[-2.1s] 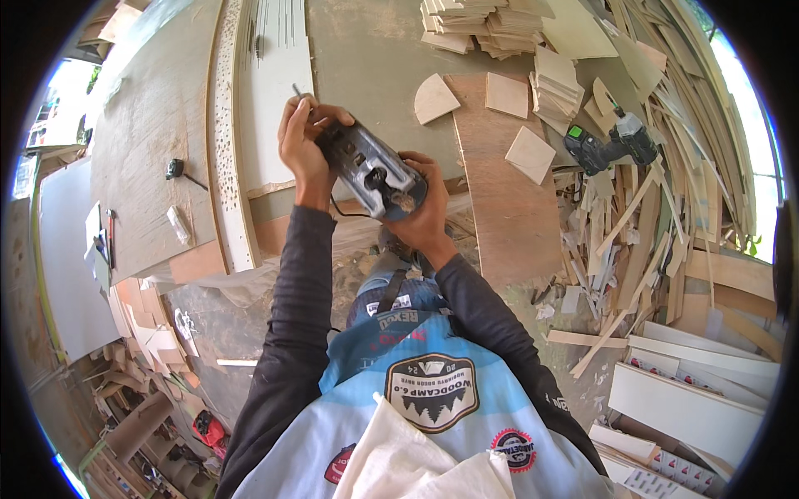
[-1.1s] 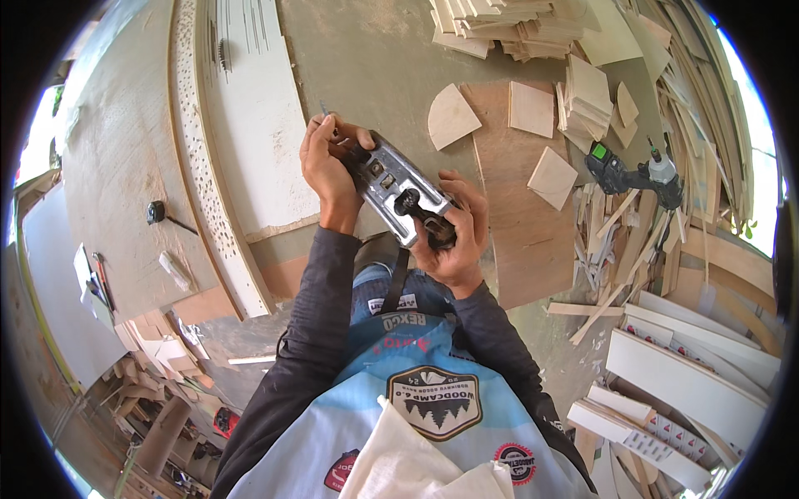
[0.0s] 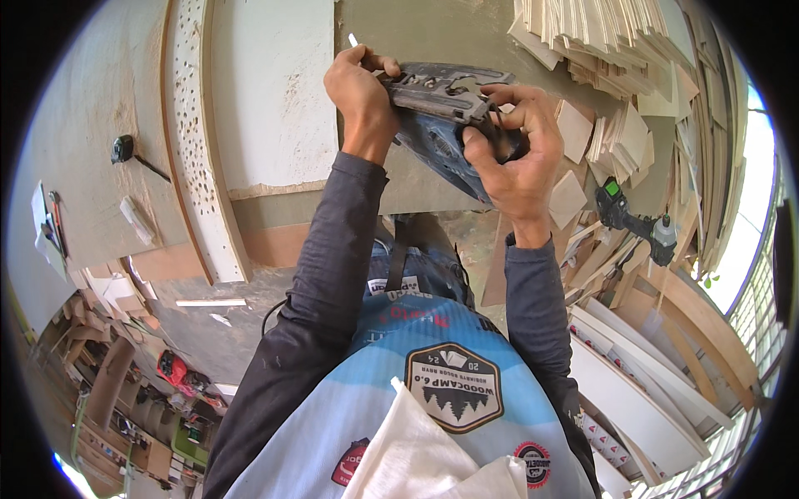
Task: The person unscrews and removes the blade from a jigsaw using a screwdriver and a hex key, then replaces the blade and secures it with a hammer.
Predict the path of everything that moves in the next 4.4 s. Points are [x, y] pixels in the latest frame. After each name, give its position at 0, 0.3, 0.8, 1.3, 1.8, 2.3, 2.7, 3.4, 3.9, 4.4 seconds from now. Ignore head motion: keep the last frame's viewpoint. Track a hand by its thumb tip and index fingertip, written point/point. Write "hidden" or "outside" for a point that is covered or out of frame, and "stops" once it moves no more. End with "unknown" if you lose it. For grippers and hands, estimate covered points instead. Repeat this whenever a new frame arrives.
blue corded jigsaw: [444, 122] [440, 127] [462, 129] [517, 251] [531, 308] [538, 302] [547, 274] [561, 223] [586, 244] [600, 262]
thin jigsaw blade: [353, 41] [346, 45] [383, 92] [419, 143] [408, 142] [398, 140] [391, 139] stops
left hand: [354, 51]/[369, 53] [352, 53]/[362, 56] [363, 82]/[363, 81] [410, 153]/[411, 156] [445, 177]/[457, 144] [489, 246]/[502, 233] [485, 228]/[499, 201] [456, 173]/[477, 134] [491, 188]/[512, 135] [480, 194]/[509, 151]
right hand: [468, 135]/[499, 128] [466, 163]/[498, 114] [481, 201]/[508, 144] [539, 309]/[552, 280] [543, 370]/[553, 346] [565, 348]/[579, 314] [591, 315]/[623, 264] [606, 297]/[637, 224] [643, 316]/[690, 260] [627, 344]/[688, 257]

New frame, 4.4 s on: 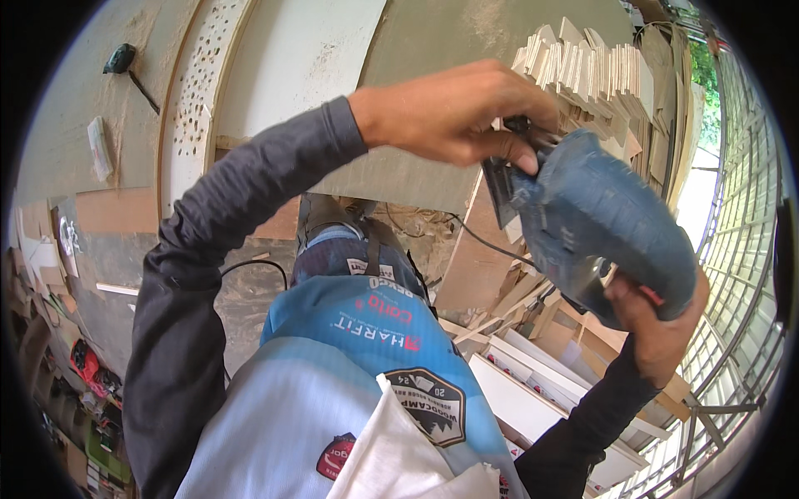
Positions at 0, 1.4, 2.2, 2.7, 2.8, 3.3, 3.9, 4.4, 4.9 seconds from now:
blue corded jigsaw: [592, 222] [622, 288] [557, 266] [547, 272] [542, 266] [459, 244] [505, 290] [463, 265] [418, 218]
left hand: [510, 168]/[540, 140] [618, 258]/[577, 238] [652, 245]/[623, 237] [673, 271]/[629, 271] [667, 274]/[621, 278] [463, 327]/[479, 184] [487, 316]/[506, 247] [435, 283]/[461, 227] [405, 235]/[417, 186]
right hand: [611, 288]/[644, 227] [693, 253]/[667, 197] [593, 221]/[583, 168] [586, 210]/[572, 160] [587, 209]/[573, 159] [517, 228]/[511, 204] [520, 284]/[516, 258] [512, 292]/[532, 242] [443, 232]/[451, 196]

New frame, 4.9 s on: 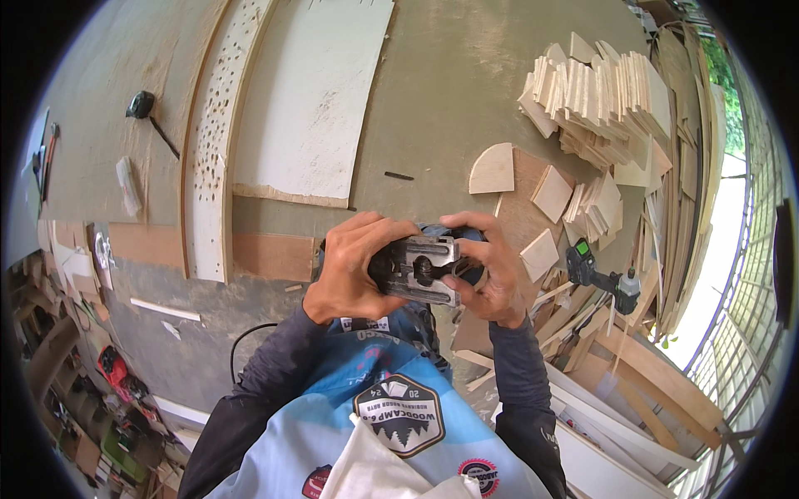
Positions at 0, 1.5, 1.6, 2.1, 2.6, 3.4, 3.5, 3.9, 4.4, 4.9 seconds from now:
blue corded jigsaw: [418, 266] [489, 245] [488, 246] [456, 249] [453, 245] [462, 244] [458, 243] [462, 241] [459, 242] [492, 263]
thin jigsaw blade: [398, 176] [398, 176] [398, 176] [398, 176] [395, 161] [535, 209] [539, 208] [543, 235] [520, 251] hidden
left hand: [407, 282]/[416, 234] [471, 263]/[510, 214] [467, 265]/[509, 212] [387, 164]/[399, 154] [380, 172]/[392, 159] [533, 216]/[535, 196] [534, 218]/[539, 199] [527, 229]/[541, 213] [508, 252]/[523, 246] [501, 273]/[521, 269]
right hand: [444, 279]/[451, 244] [495, 262]/[500, 234] [489, 263]/[496, 229] [482, 271]/[501, 232] [485, 271]/[509, 216] [485, 264]/[510, 218] [485, 263]/[510, 218] [481, 258]/[507, 215] [477, 257]/[505, 217] [472, 260]/[507, 223]

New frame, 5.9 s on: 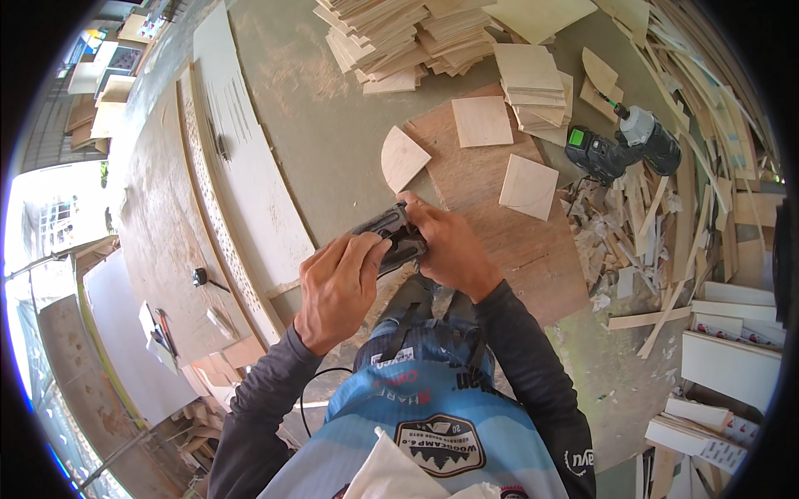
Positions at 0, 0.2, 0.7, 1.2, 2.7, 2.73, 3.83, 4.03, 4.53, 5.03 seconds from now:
blue corded jigsaw: [390, 240] [391, 240] [387, 242] [382, 244] [365, 241] [365, 240] [373, 245] [375, 247] [360, 243] [356, 246]
left hand: [379, 249]/[378, 239] [380, 250]/[381, 242] [383, 253]/[384, 245] [377, 247]/[373, 241] [357, 260]/[371, 242] [357, 261]/[371, 241] [367, 269]/[373, 253] [371, 269]/[369, 257] [348, 256]/[346, 250] [345, 250]/[341, 240]
right hand: [414, 242]/[408, 221] [413, 244]/[407, 226] [410, 245]/[401, 224] [403, 246]/[395, 221] [396, 246]/[385, 217] [396, 246]/[385, 217] [398, 251]/[389, 226] [396, 248]/[389, 227] [380, 247]/[373, 224] [367, 248]/[357, 236]

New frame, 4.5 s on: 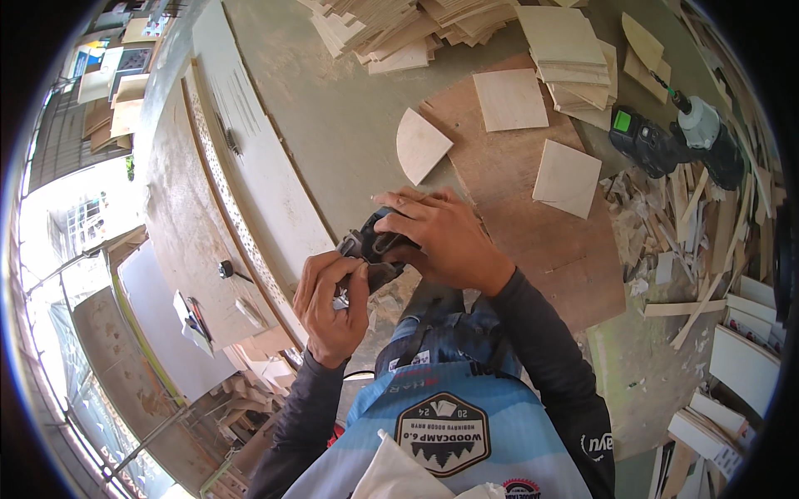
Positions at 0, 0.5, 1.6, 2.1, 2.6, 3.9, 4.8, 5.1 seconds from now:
blue corded jigsaw: [372, 252] [367, 257] [363, 277] [395, 328] [394, 339] [381, 381] [430, 360] [412, 379]
left hand: [358, 269]/[355, 264] [355, 261]/[350, 253] [310, 310]/[322, 239] [336, 313]/[384, 236] [319, 319]/[377, 255] [313, 357]/[331, 290] [343, 356]/[346, 300] [339, 361]/[340, 311]
right hand: [397, 252]/[387, 229] [381, 256]/[368, 246] [404, 322]/[418, 252] [397, 403]/[460, 334] [415, 394]/[463, 358] [408, 415]/[461, 398] [462, 382]/[520, 394] [450, 405]/[496, 416]

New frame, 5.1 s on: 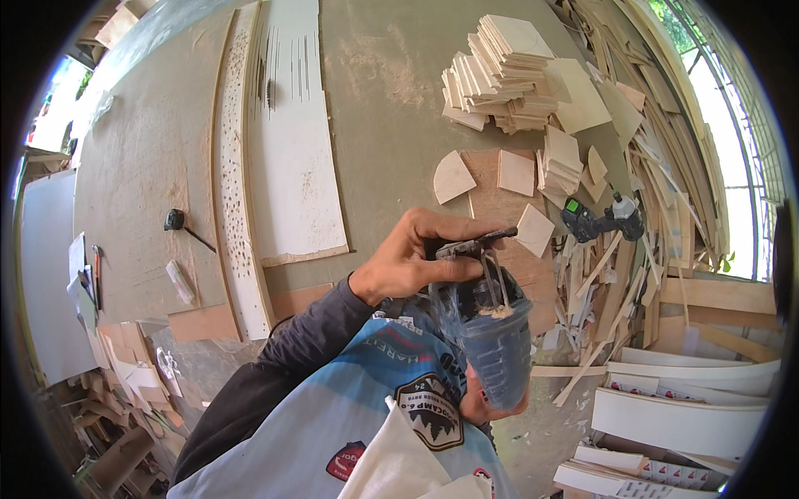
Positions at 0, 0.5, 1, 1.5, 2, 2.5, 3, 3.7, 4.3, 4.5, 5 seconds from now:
blue corded jigsaw: [484, 318] [464, 338] [472, 316] [453, 325] [461, 330] [467, 304] [455, 279] [482, 281] [503, 296] [507, 298] [504, 317]
left hand: [474, 276]/[503, 229] [454, 295]/[494, 241] [459, 272]/[495, 230] [440, 292]/[499, 240] [451, 309]/[524, 266] [464, 264]/[496, 214] [430, 217]/[445, 183] [467, 233]/[484, 198] [496, 253]/[522, 205] [500, 258]/[528, 210] [478, 296]/[511, 227]
right hand: [472, 369]/[516, 368] [464, 381]/[503, 377] [466, 373]/[505, 347] [445, 371]/[481, 353] [443, 357]/[486, 346] [461, 354]/[490, 332] [458, 335]/[502, 332] [463, 326]/[506, 319] [495, 333]/[515, 343] [494, 332]/[518, 349] [491, 350]/[520, 361]

